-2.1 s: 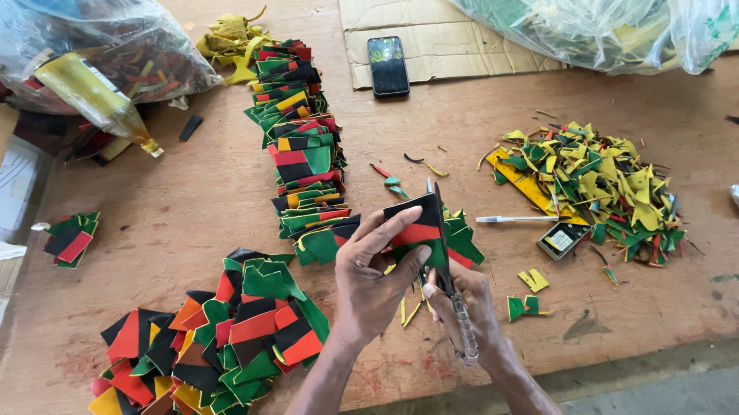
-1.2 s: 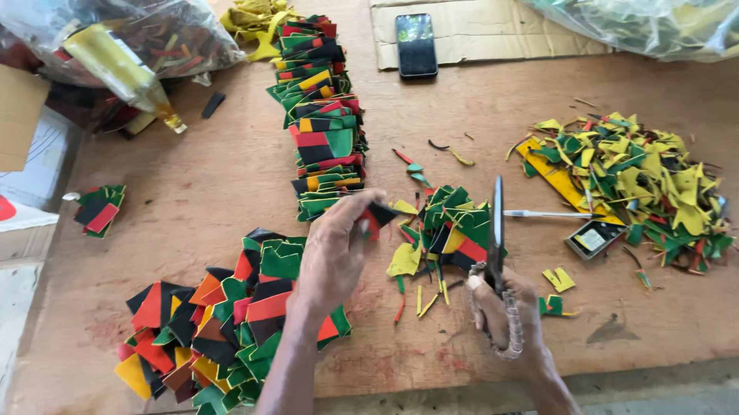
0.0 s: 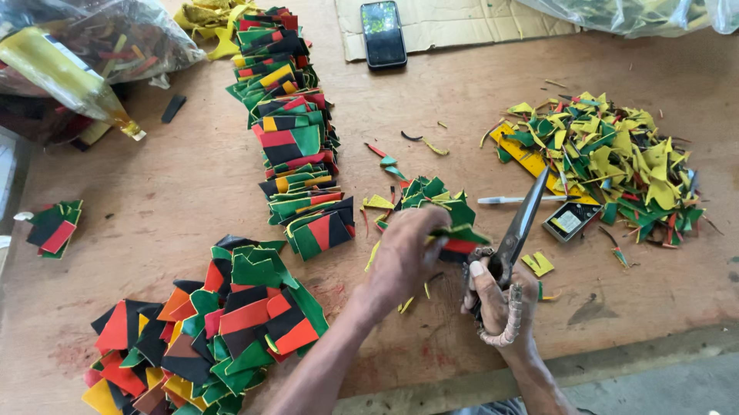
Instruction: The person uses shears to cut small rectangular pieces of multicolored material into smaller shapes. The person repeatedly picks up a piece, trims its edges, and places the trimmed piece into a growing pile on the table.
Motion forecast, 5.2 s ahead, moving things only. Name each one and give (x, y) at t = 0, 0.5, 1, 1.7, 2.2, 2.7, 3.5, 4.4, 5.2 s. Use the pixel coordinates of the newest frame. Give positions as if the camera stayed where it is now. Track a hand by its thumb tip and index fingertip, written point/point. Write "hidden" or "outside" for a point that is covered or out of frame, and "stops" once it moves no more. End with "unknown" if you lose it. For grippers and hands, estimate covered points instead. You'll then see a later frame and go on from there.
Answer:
large metal shears with wrapped handles: (505, 259) (458, 268) (430, 267) (431, 264) (427, 268) (430, 270) (431, 270) (438, 264) (447, 258)
black, red and green piece with a jagged edge: (458, 241) (375, 199) (360, 200) (363, 198) (361, 205) (364, 209) (366, 214) (374, 221) (389, 230)
left hand: (442, 241)/(441, 223) (392, 206)/(387, 181) (393, 213)/(377, 172) (391, 209)/(380, 172) (392, 217)/(380, 176) (396, 219)/(383, 177) (399, 222)/(389, 180) (408, 231)/(400, 188) (417, 237)/(404, 188)
right hand: (477, 264)/(475, 278) (436, 289)/(441, 286) (409, 287)/(423, 290) (410, 279)/(420, 288) (405, 285)/(419, 292) (412, 285)/(419, 296) (411, 286)/(420, 298) (419, 274)/(422, 288) (429, 268)/(431, 284)

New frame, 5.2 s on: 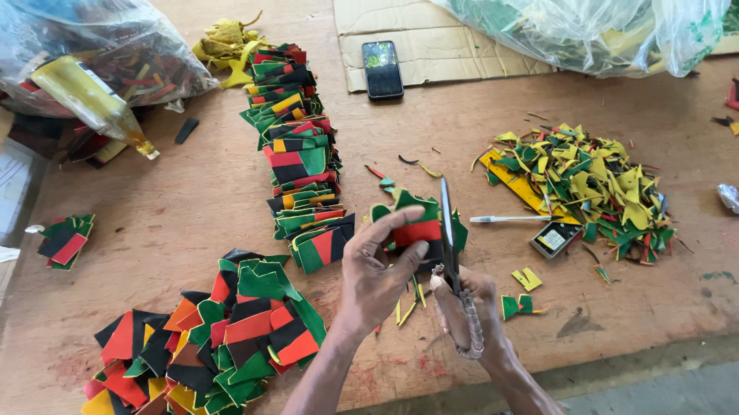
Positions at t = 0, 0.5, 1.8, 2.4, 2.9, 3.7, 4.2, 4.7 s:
large metal shears with wrapped handles: (451, 270) (454, 278) (427, 275) (429, 275) (431, 277) (433, 276) stops
black, red and green piece with a jagged edge: (415, 231) (385, 221) (390, 210) (391, 210) (394, 212) (398, 211) (402, 217) (404, 225)
left hand: (427, 247)/(416, 202) (399, 228)/(391, 209) (399, 230)/(389, 198) (403, 230)/(389, 194) (405, 232)/(393, 196) (408, 231)/(398, 196) (414, 233)/(405, 193) (419, 242)/(408, 200)
right hand: (434, 279)/(437, 295) (437, 296)/(441, 297) (405, 285)/(420, 294) (406, 284)/(421, 293) (410, 289)/(420, 298) (418, 288)/(425, 303) (417, 286)/(427, 297) (419, 284)/(425, 294)

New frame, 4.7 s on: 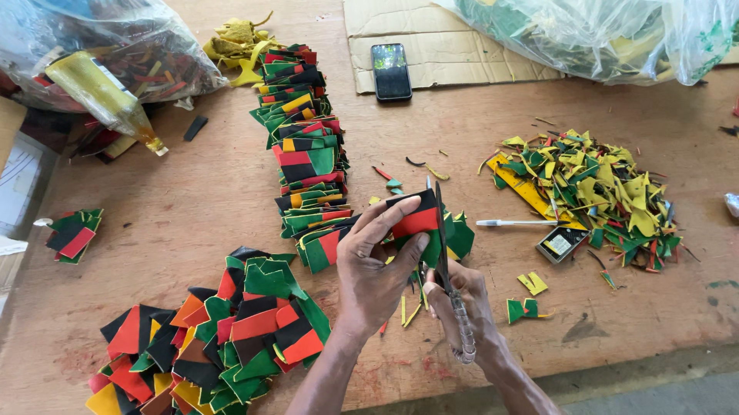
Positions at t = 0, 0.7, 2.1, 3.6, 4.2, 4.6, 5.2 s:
large metal shears with wrapped handles: (445, 272) (452, 274) (497, 274) (452, 283) (444, 277) stops
black, red and green piece with a jagged edge: (415, 222) (431, 232) (334, 250) stops
green and black piece with a yellow triangle: (456, 246) (456, 246) (456, 246) (418, 208) (406, 205) stops
left hand: (427, 240)/(417, 198) (437, 251)/(430, 209) (434, 273)/(447, 216) (427, 224)/(412, 181) (422, 224)/(401, 177) (412, 221)/(398, 179) (423, 230)/(406, 183)
right hand: (425, 282)/(431, 292) (436, 286)/(439, 294) (475, 285)/(475, 298) (436, 297)/(446, 302) (428, 289)/(437, 297) stops

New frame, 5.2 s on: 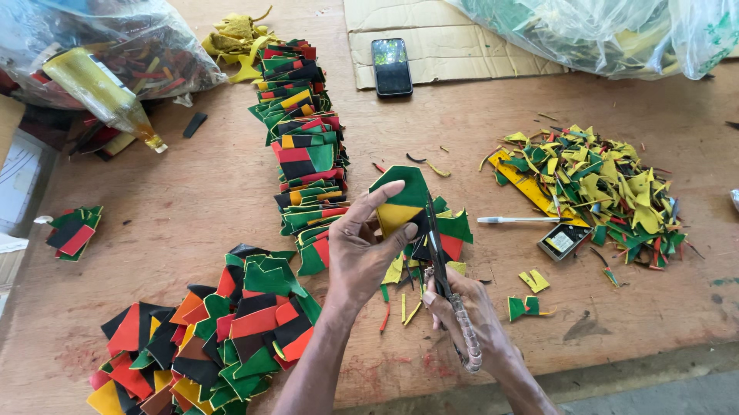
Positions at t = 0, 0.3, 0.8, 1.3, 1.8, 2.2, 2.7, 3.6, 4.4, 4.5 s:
large metal shears with wrapped handles: (440, 279) (441, 278) (442, 277) (447, 274) (448, 276) (449, 276) (450, 272) (451, 274) (463, 268) (460, 277)
green and black piece with a yellow triangle: (400, 211) (400, 211) (405, 212) (414, 220) (416, 222) (416, 223) (419, 229) (423, 238) (409, 220) (410, 223)
left hand: (418, 230)/(401, 182) (416, 230)/(402, 182) (420, 231)/(408, 184) (428, 239)/(418, 192) (431, 241)/(419, 195) (429, 236)/(420, 194) (432, 242)/(425, 196) (434, 251)/(428, 206) (405, 231)/(386, 206) (403, 225)/(393, 206)
right hand: (422, 290)/(430, 298) (425, 290)/(434, 299) (426, 289)/(436, 300) (428, 283)/(436, 295) (432, 285)/(439, 299) (431, 288)/(436, 303) (428, 278)/(440, 291) (432, 283)/(435, 299) (444, 288)/(446, 292) (441, 294)/(444, 299)

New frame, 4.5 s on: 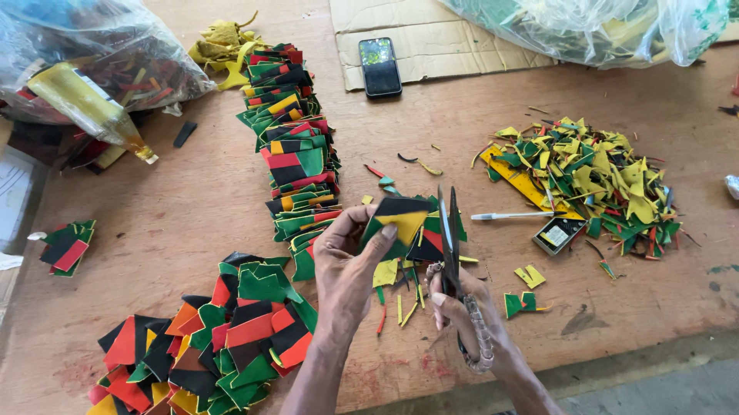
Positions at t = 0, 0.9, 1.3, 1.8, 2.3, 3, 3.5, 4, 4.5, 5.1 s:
large metal shears with wrapped handles: (451, 277) (435, 283) (434, 282) (436, 281) (438, 282) (437, 281) (436, 280) (442, 278) stops
green and black piece with a yellow triangle: (398, 225) (398, 206) (398, 206) (402, 207) (403, 208) (405, 208) (403, 209) (413, 220) (413, 222) (414, 228)
left hand: (392, 227)/(382, 208) (401, 230)/(391, 191) (403, 230)/(393, 190) (405, 232)/(396, 189) (408, 233)/(399, 188) (409, 234)/(400, 188) (408, 234)/(400, 189) (420, 249)/(411, 199) (417, 251)/(408, 199) (418, 254)/(409, 204)
right hand: (433, 295)/(437, 299) (418, 296)/(429, 301) (416, 293)/(428, 301) (418, 291)/(429, 300) stops

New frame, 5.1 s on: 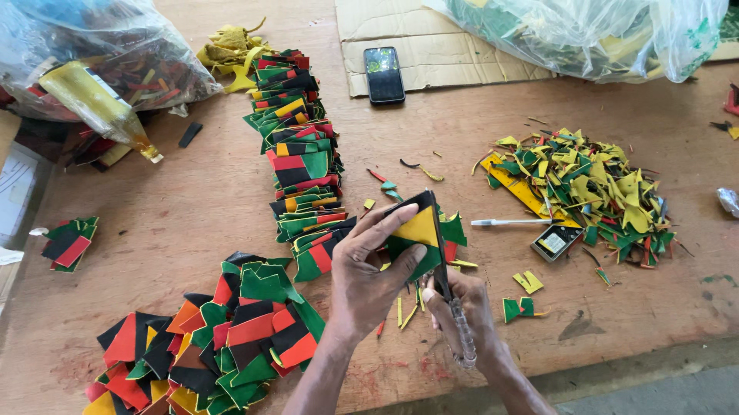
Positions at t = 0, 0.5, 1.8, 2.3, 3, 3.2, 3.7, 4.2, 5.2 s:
large metal shears with wrapped handles: (443, 279) (450, 278) (488, 269) (494, 272) (479, 283) (458, 284) (428, 272) (428, 278) (430, 281)
green and black piece with a yellow triangle: (416, 231) (424, 241) (322, 265) stops
black, red and green piece with a pointed tip: (453, 244) (453, 244) (453, 244) (432, 235) (389, 211) (386, 209) (368, 207) (366, 212) (365, 214)
left hand: (422, 255)/(414, 205) (433, 265)/(427, 215) (432, 252)/(429, 214) (405, 230)/(409, 223) (401, 229)/(397, 209) (405, 226)/(397, 205) (395, 224)/(379, 191) (398, 226)/(380, 190) (398, 231)/(382, 194)
right hand: (425, 291)/(431, 302) (432, 286)/(434, 299) (470, 280)/(468, 287) (476, 282)/(470, 289) (460, 292)/(465, 304) (444, 290)/(454, 300) (418, 292)/(424, 291) (414, 295)/(424, 297) (417, 295)/(423, 305)

